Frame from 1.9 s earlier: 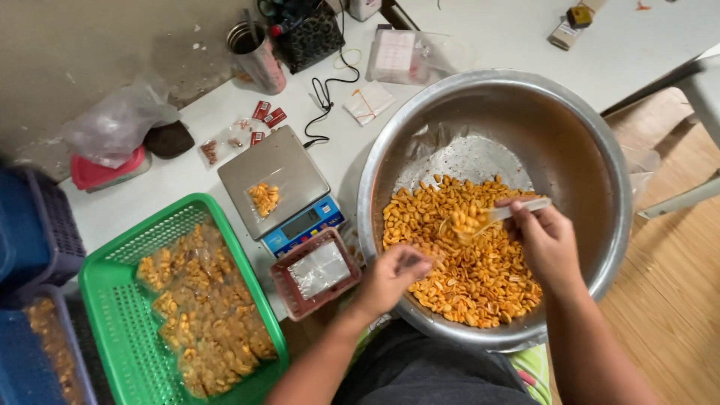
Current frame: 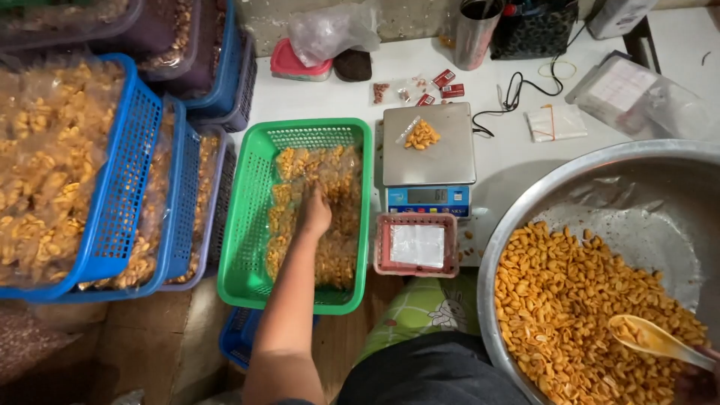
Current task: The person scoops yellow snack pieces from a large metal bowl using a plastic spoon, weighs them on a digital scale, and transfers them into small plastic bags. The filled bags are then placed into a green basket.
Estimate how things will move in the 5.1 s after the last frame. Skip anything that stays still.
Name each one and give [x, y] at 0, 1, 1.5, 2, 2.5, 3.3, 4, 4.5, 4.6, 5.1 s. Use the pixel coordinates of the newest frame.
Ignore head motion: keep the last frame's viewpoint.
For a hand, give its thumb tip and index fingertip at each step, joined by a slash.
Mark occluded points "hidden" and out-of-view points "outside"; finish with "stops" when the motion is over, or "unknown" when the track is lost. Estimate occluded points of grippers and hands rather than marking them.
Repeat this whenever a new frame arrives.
plastic spoon: [664, 343] [581, 321] [661, 319] [686, 338] [681, 365] [680, 379] [682, 378] [676, 372] [677, 375] [685, 382]
small clear plastic snack bag: [420, 135] [420, 135] [420, 135] [420, 135] [428, 134] [560, 315] [433, 135] stops
small clear plastic snack bag: hidden hidden [558, 313] [545, 318] [491, 250] [425, 165] [430, 162] [496, 224] [528, 258] [545, 305]
left hand: [320, 192]/[315, 175] [407, 245]/[413, 243] [550, 321]/[549, 311] [536, 299]/[543, 305] [455, 171]/[435, 133] [556, 299]/[579, 302] [448, 160]/[432, 138] [487, 205]/[481, 206] [525, 239]/[527, 231] [549, 273]/[560, 279]
right hand: [698, 341]/[690, 340] [607, 325]/[590, 318] [703, 335]/[683, 318] outside/[706, 347] outside/[708, 373] outside/[706, 390] outside/[705, 388] [717, 394]/[701, 380] [718, 397]/[703, 383] outside/[711, 392]

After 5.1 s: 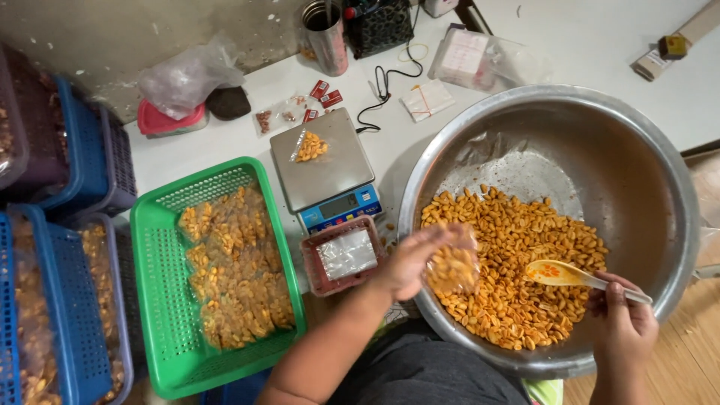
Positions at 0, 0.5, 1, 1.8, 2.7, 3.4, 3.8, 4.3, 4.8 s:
plastic spoon: [583, 278] [581, 274] [564, 260] [483, 248] [541, 235] [564, 258] [571, 266] [572, 269] [562, 268]
small clear plastic snack bag: [311, 146] [312, 141] [191, 225] hidden hidden hidden hidden hidden hidden
small clear plastic snack bag: [452, 264] [371, 214] [309, 176] [309, 176] [309, 176] [309, 176] [326, 167] [462, 263] [459, 266]
small clear plastic snack bag: hidden hidden hidden hidden [465, 263] [351, 208] [336, 197] [317, 185] [317, 185]
left hand: [447, 235]/[459, 235] [347, 172]/[325, 147] [213, 228]/[212, 231] [341, 272]/[346, 264] [474, 281]/[473, 266] [360, 205]/[364, 198] [341, 169]/[322, 150] [460, 256]/[461, 241] [449, 235]/[457, 243]
right hand: [613, 283]/[602, 277] [612, 281]/[604, 274] [597, 261]/[584, 255] [493, 250]/[484, 247] [567, 236]/[550, 230] [589, 269]/[579, 259] [595, 276]/[586, 265] [598, 281]/[588, 270] [581, 279]/[574, 269]

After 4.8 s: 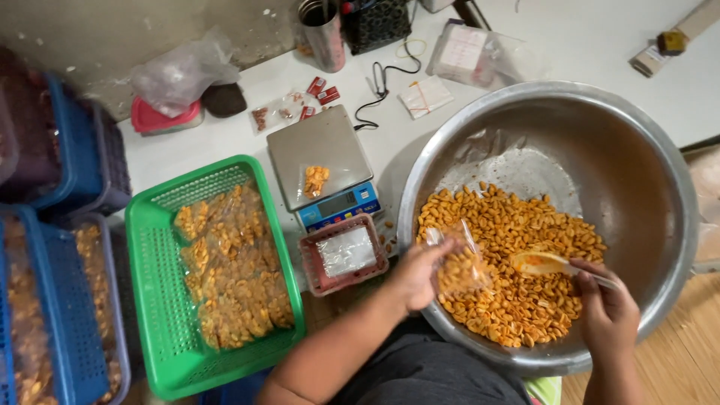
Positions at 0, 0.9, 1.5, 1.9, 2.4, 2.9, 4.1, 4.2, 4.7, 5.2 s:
plastic spoon: [562, 266] [554, 259] [570, 247] [570, 256] [569, 265] [566, 269] [564, 252] [565, 250] [563, 260] [572, 269]
small clear plastic snack bag: [459, 263] [306, 160] [306, 160] [301, 152] [441, 232] [468, 278] [170, 221] hidden hidden hidden
small clear plastic snack bag: [315, 180] [384, 207] [461, 274] [399, 245] [303, 201] [303, 201] [303, 201] [303, 201] [303, 201] [332, 198]
left hand: [449, 232]/[456, 240] [383, 213]/[388, 208] [453, 265]/[467, 261] [348, 179]/[321, 151] [429, 209]/[446, 207] [457, 235]/[489, 247] [168, 221]/[169, 217] [194, 238]/[185, 223] [322, 199]/[316, 188] [320, 188]/[320, 190]
right hand: [582, 276]/[575, 266] [581, 264]/[568, 255] [595, 255]/[588, 246] [592, 262]/[585, 255] [595, 270]/[586, 261] [591, 276]/[582, 267] [593, 245]/[583, 241] [594, 250]/[586, 240] [588, 259]/[579, 254] [596, 272]/[589, 265]

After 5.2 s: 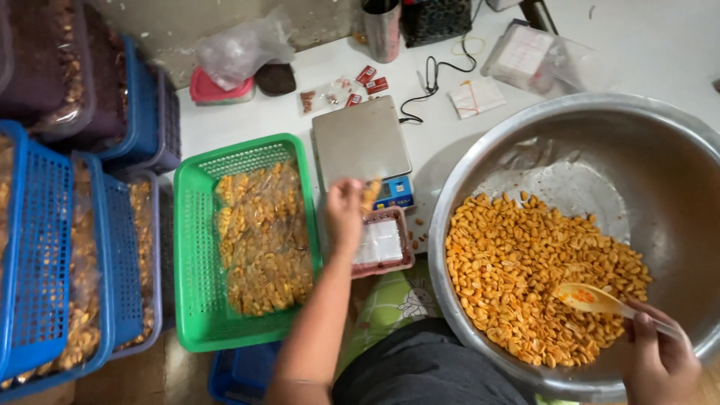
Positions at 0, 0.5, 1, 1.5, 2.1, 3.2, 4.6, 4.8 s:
plastic spoon: [614, 306] [626, 309] [535, 304] [559, 278] [579, 271] [648, 291] [526, 283] [556, 269]
small clear plastic snack bag: [369, 195] [350, 152] [346, 155] [346, 155] [346, 155] [358, 152] hidden hidden
small clear plastic snack bag: hidden hidden hidden [384, 240] [485, 297] hidden [368, 175] [368, 175]
left hand: [356, 182]/[355, 183] [360, 161]/[354, 153] [378, 251]/[379, 240] [382, 250]/[380, 228] [496, 291]/[494, 289] [391, 171]/[382, 163] [373, 250]/[381, 234] [368, 228]/[371, 228]
right hand: [642, 314]/[635, 304] [651, 320]/[643, 310] [560, 298]/[546, 304] [587, 277]/[574, 274] [612, 274]/[598, 268] [683, 305]/[672, 295] [554, 280]/[537, 281] [577, 269]/[564, 265]

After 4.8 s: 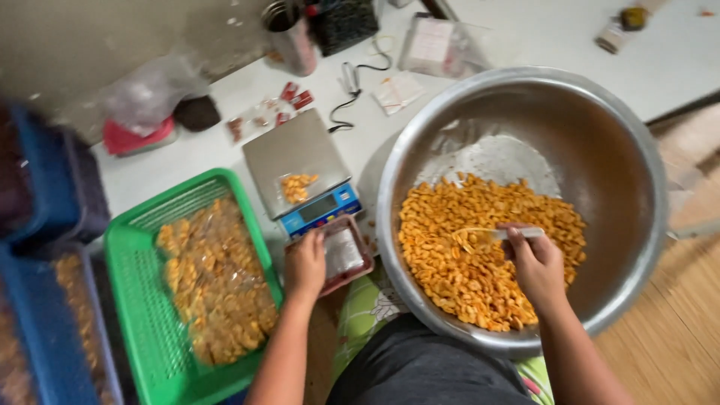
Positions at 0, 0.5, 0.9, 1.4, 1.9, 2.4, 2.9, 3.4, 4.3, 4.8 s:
plastic spoon: [495, 234] [501, 228] [476, 251] [535, 208] [561, 217] [553, 242] [551, 243] [531, 273] [543, 237] [551, 232]
small clear plastic snack bag: [298, 187] [298, 187] [298, 187] [298, 187] [298, 187] [307, 186] [393, 217] [449, 250] [309, 179] [309, 179]
small clear plastic snack bag: hidden [333, 232] [350, 234] [450, 238] [442, 233] [301, 161] [301, 161] [301, 161] [381, 190] [467, 263]
left hand: [320, 239]/[323, 238] [324, 232]/[336, 225] [340, 221]/[353, 213] [454, 255]/[453, 251] [424, 217]/[447, 232] [323, 197]/[305, 182] [383, 207]/[386, 200] [440, 228]/[447, 238] [361, 180]/[366, 173] [473, 287]/[480, 239]
right hand: [512, 229]/[501, 228] [515, 232]/[502, 232] [496, 245]/[486, 254] [563, 206]/[547, 201] [588, 232]/[574, 227] [578, 247]/[568, 239] [576, 249]/[567, 240] [545, 273]/[535, 268] [566, 236]/[554, 231] [576, 237]/[564, 228]

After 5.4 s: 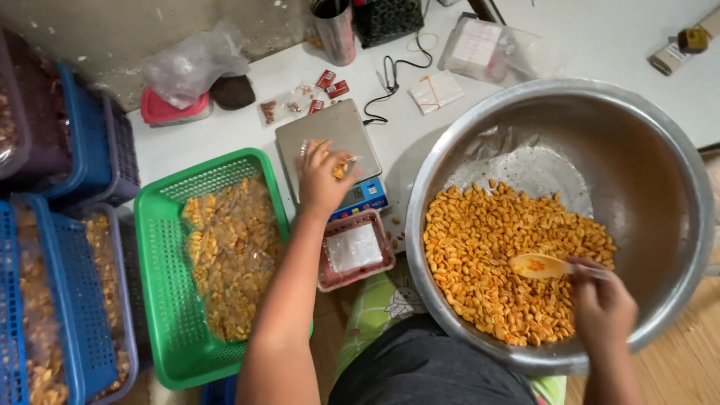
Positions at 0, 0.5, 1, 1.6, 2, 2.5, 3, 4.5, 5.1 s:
plastic spoon: [560, 268] [545, 257] [585, 249] [587, 258] [591, 264] [599, 273] [565, 260] [586, 243] [584, 238]
small clear plastic snack bag: [341, 168] [424, 203] [495, 266] [393, 210] [327, 174] [327, 174] [327, 174] [455, 243] [358, 186]
small clear plastic snack bag: [315, 150] [316, 156] [316, 156] [319, 144] [455, 222] [483, 265] [317, 152] [308, 147] hidden
left hand: [355, 170]/[349, 156] [421, 205]/[421, 201] [496, 287]/[505, 244] [350, 157]/[325, 135] [437, 205]/[439, 204] [470, 237]/[492, 240] [327, 152]/[330, 146] [443, 239]/[458, 237] [342, 176]/[337, 163]
right hand: [577, 275]/[568, 265] [572, 260]/[560, 251] [617, 259]/[604, 249] [614, 262]/[606, 255] [619, 268]/[609, 260] [627, 277]/[616, 270] [590, 269]/[582, 259] [615, 249]/[607, 240] [619, 244]/[604, 235]

